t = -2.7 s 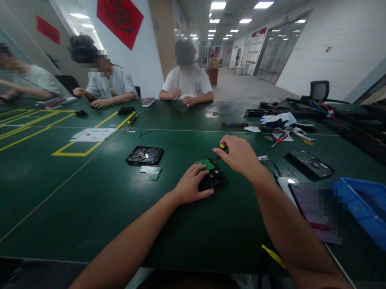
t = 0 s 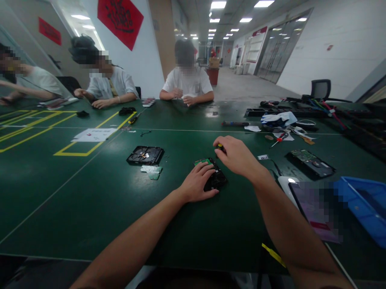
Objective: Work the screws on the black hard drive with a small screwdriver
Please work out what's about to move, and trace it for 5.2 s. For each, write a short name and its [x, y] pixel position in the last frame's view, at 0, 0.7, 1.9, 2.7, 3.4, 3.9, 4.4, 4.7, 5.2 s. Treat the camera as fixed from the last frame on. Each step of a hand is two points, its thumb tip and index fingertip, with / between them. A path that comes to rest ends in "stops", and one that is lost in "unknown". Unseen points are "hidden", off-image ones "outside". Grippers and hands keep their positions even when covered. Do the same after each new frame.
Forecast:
small yellow and black screwdriver: [219, 152] [221, 151] [245, 129] [237, 146] [242, 170] [242, 170] [243, 171] [244, 172] [242, 174]
black hard drive with green circuit board: [210, 174] [211, 174] [207, 171] [200, 171] [208, 172] stops
left hand: [218, 193]/[218, 171] [217, 193]/[218, 171] [220, 182]/[204, 160] [201, 189]/[196, 162] [209, 186]/[209, 161] [209, 185]/[209, 163] [208, 185]/[212, 170] stops
right hand: [219, 148]/[215, 147] [223, 147]/[218, 144] [238, 127]/[237, 120] [224, 147]/[227, 143] [232, 165]/[232, 164] [232, 164]/[232, 165] [233, 165]/[233, 165] [233, 165]/[233, 166] [230, 166]/[231, 166]

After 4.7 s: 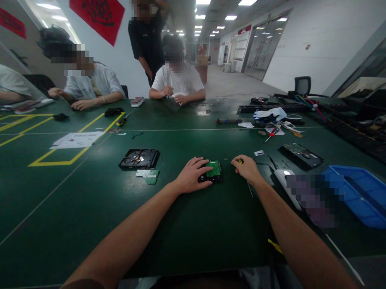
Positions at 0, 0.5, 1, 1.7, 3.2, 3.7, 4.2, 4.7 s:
small yellow and black screwdriver: [244, 168] [242, 170] [241, 171] [242, 171] [231, 175] [229, 174] [229, 174] [235, 171]
right hand: [233, 162]/[232, 163] [230, 163]/[231, 163] [227, 163]/[228, 163] [226, 165]/[227, 164] [217, 170]/[217, 170] [215, 171]/[214, 172] [216, 169]/[215, 170] [229, 162]/[226, 154]

